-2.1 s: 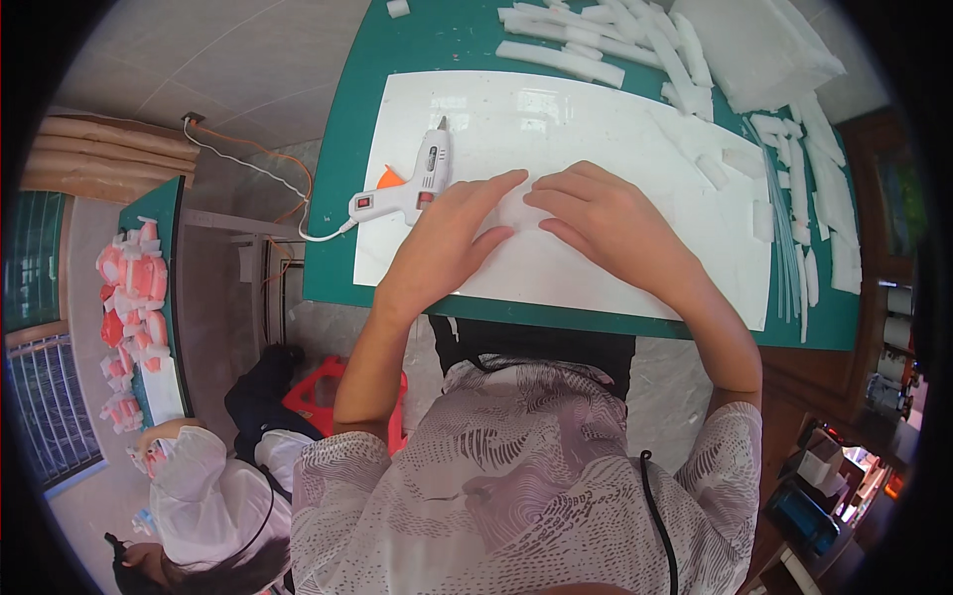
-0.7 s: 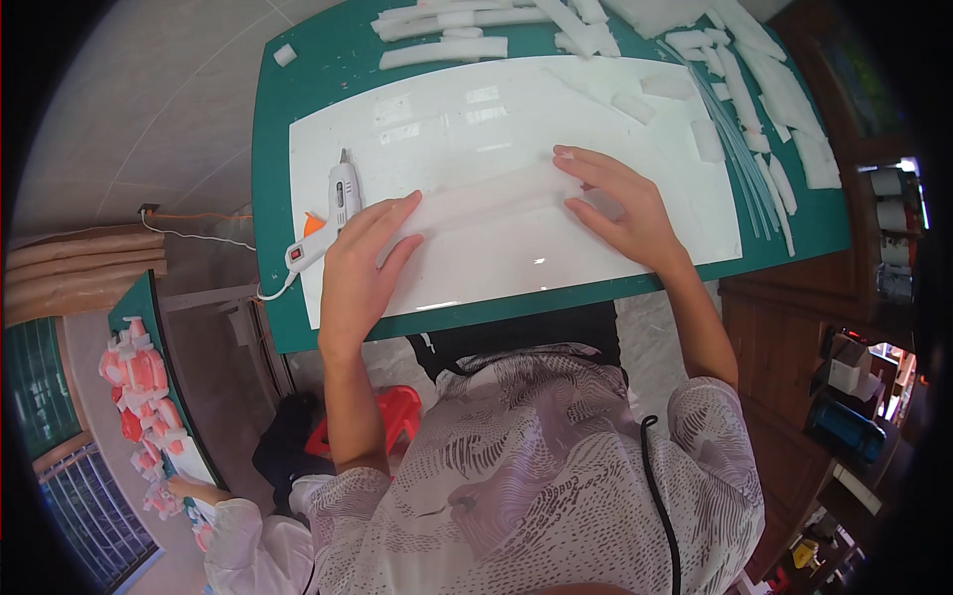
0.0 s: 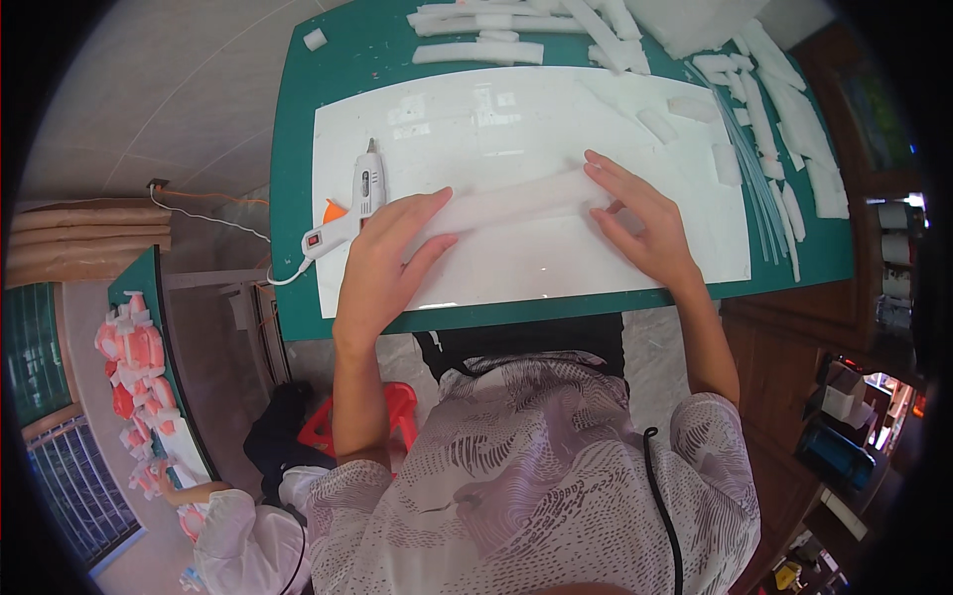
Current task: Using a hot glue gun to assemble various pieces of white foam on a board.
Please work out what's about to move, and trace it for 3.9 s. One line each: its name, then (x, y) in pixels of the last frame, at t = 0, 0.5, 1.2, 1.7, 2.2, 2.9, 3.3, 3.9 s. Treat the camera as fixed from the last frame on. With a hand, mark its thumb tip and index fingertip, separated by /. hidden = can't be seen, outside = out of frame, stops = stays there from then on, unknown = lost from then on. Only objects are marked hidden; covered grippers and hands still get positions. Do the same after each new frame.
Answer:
left hand: (448, 242)/(446, 194) (448, 240)/(449, 197) (436, 231)/(438, 193) (439, 227)/(447, 196) (446, 233)/(455, 199) (447, 237)/(445, 198) (435, 216)/(441, 193) (430, 208)/(430, 189)
right hand: (602, 214)/(587, 168) (606, 214)/(586, 166) (604, 210)/(594, 162) (602, 212)/(590, 165) (602, 211)/(585, 176) (605, 212)/(593, 185) (601, 213)/(596, 184) (604, 217)/(604, 198)

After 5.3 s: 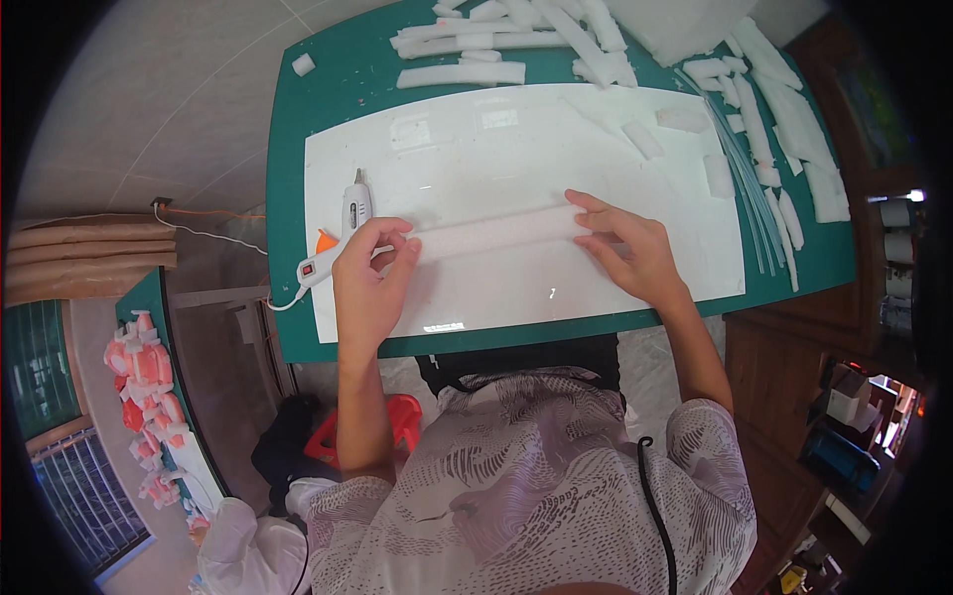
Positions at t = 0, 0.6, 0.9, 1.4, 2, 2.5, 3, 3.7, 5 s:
rectangular white foam frame: (496, 234) (503, 231) (504, 233) (505, 240) (508, 252) (512, 243) (518, 253) (519, 264) (844, 260)
left hand: (412, 242)/(409, 230) (423, 263)/(418, 231) (436, 284)/(428, 215) (435, 286)/(411, 207) (434, 292)/(407, 221) (435, 292)/(404, 221) (417, 294)/(387, 219) (440, 302)/(406, 221) (416, 297)/(392, 230)
right hand: (587, 242)/(583, 224) (587, 236)/(576, 207) (592, 227)/(581, 189) (588, 271)/(581, 188) (595, 275)/(595, 196) (592, 276)/(594, 196) (588, 289)/(590, 208) (601, 297)/(603, 220) (827, 288)/(841, 304)

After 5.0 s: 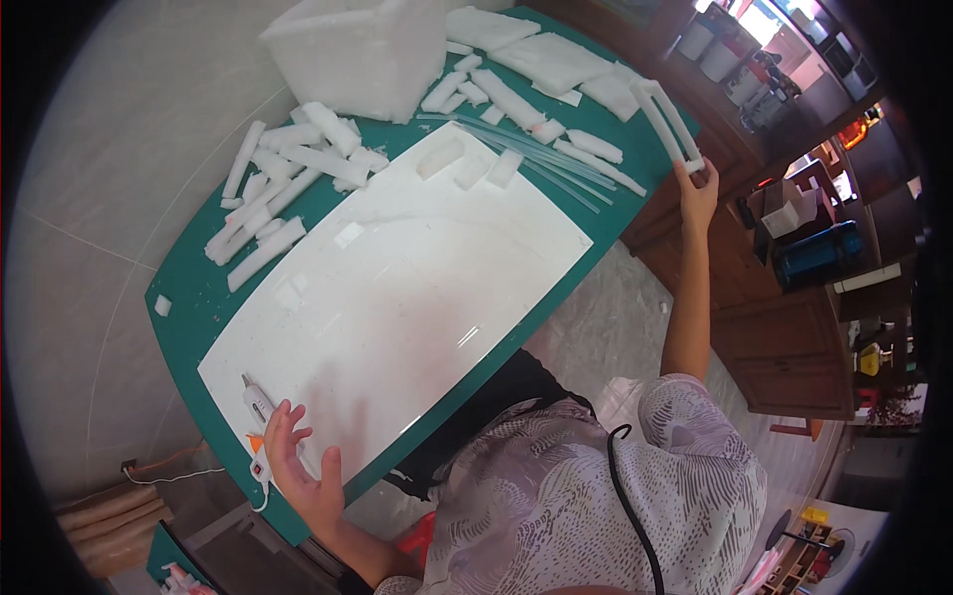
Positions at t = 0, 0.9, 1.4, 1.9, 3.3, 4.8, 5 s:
rectangular white foam frame: (669, 125) (683, 141) (655, 132) (627, 136) stops
white hot glue gun: (264, 409) (264, 409) (264, 409) (264, 409) (255, 422) (223, 364) (227, 367)
long white foam strip: (325, 164) (325, 164) (325, 164) (310, 162) (343, 334) stops
long white foam strip: (265, 253) (265, 253) (265, 253) (265, 253) (262, 260) (336, 262) (336, 262)
left hand: (332, 447)/(282, 413) (335, 450)/(303, 418) (340, 445)/(313, 416) (328, 466)/(310, 449) (269, 444)/(240, 419) (234, 375)/(213, 362) (236, 377)/(214, 364)
right hand: (674, 161)/(699, 158) (672, 148)/(706, 168) (659, 141)/(679, 144) (347, 176)/(328, 149) (302, 251)/(285, 225) (344, 216)/(329, 204) (290, 231)/(287, 214)

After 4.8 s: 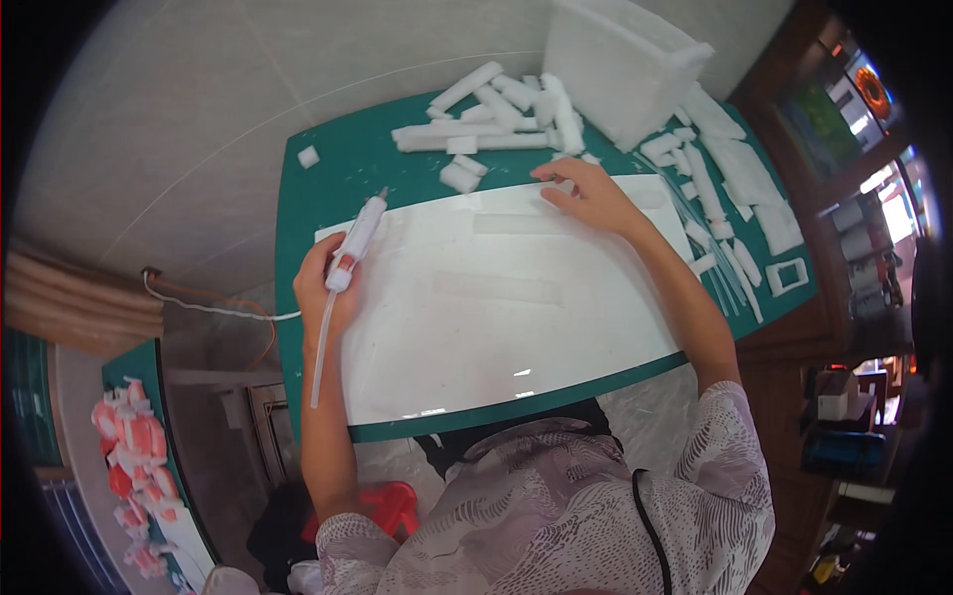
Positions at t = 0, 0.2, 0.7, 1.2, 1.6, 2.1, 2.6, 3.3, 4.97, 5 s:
white hot glue gun: (354, 245) (358, 250) (361, 250) (350, 252) (354, 251) (357, 253) (357, 253) (358, 250) (383, 270) (384, 269)
long white foam strip: (497, 289) (497, 289) (497, 289) (497, 289) (497, 289) (497, 289) (497, 289) (497, 289) (495, 259) (494, 258)
short white foam piece: (459, 178) (459, 178) (526, 170) (537, 208) stops
small white foam block: hidden hidden hidden (552, 181) (588, 173) (601, 165) (616, 167) (785, 188) hidden hidden
left hand: (353, 262)/(341, 238) (354, 265)/(342, 240) (355, 266)/(344, 241) (349, 269)/(339, 245) (347, 270)/(336, 243) (348, 272)/(337, 245) (348, 272)/(338, 244) (351, 269)/(340, 242) (384, 292)/(373, 281) (384, 291)/(373, 281)
right hand: (545, 195)/(536, 177) (484, 175)/(486, 160) (533, 189)/(521, 159) (554, 201)/(548, 162) (573, 179)/(585, 165) (591, 175)/(587, 148) (635, 175)/(598, 144) (789, 195)/(784, 162) (538, 271)/(535, 252) (538, 271)/(535, 252)

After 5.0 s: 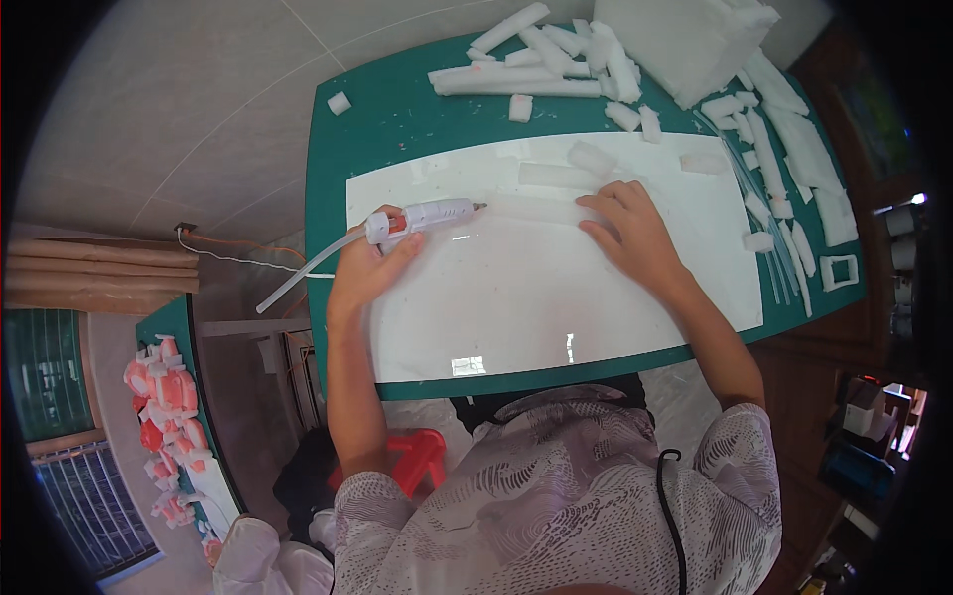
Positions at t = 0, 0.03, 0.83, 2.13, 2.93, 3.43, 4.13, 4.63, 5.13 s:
white hot glue gun: (420, 217) (421, 216) (421, 221) (418, 223) (404, 206) (417, 208) (415, 178) stops
small white foam block: hidden hidden hidden hidden (621, 198) (608, 189) (506, 190) (471, 202) (478, 201)
left hand: (419, 240)/(408, 229) (420, 240)/(408, 228) (418, 240)/(408, 227) (418, 244)/(405, 234) (401, 241)/(388, 198) (377, 234)/(375, 203) (511, 216)/(503, 164) (470, 221)/(468, 188) (478, 219)/(476, 187)

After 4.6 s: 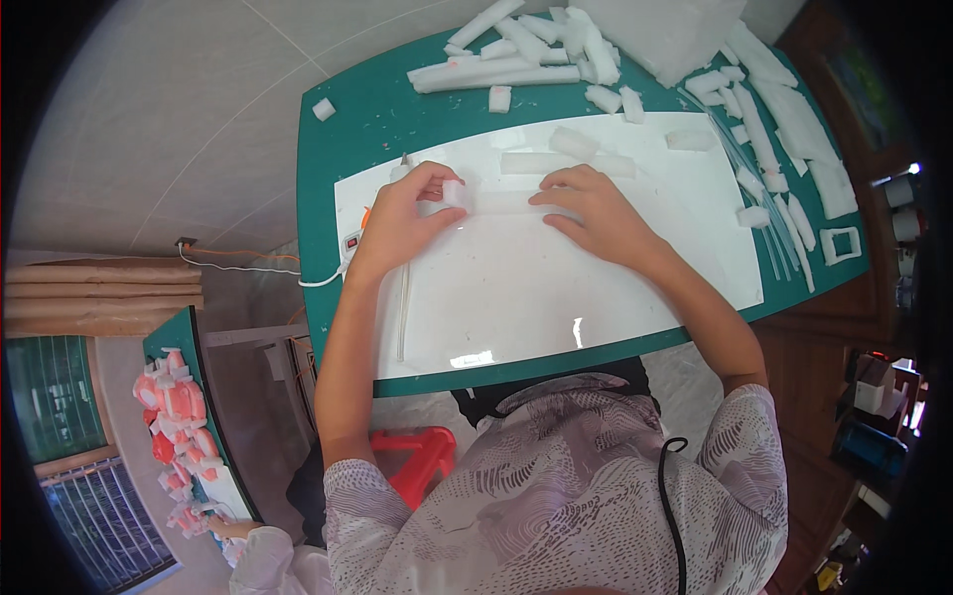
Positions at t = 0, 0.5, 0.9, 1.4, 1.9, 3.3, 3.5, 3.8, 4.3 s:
left hand: (456, 214)/(452, 181) (465, 212)/(460, 180) (465, 215)/(463, 186) (466, 213)/(464, 187) (468, 214)/(469, 174) (463, 206)/(464, 185) (466, 207)/(465, 183) (464, 209)/(462, 169) (457, 211)/(458, 162)

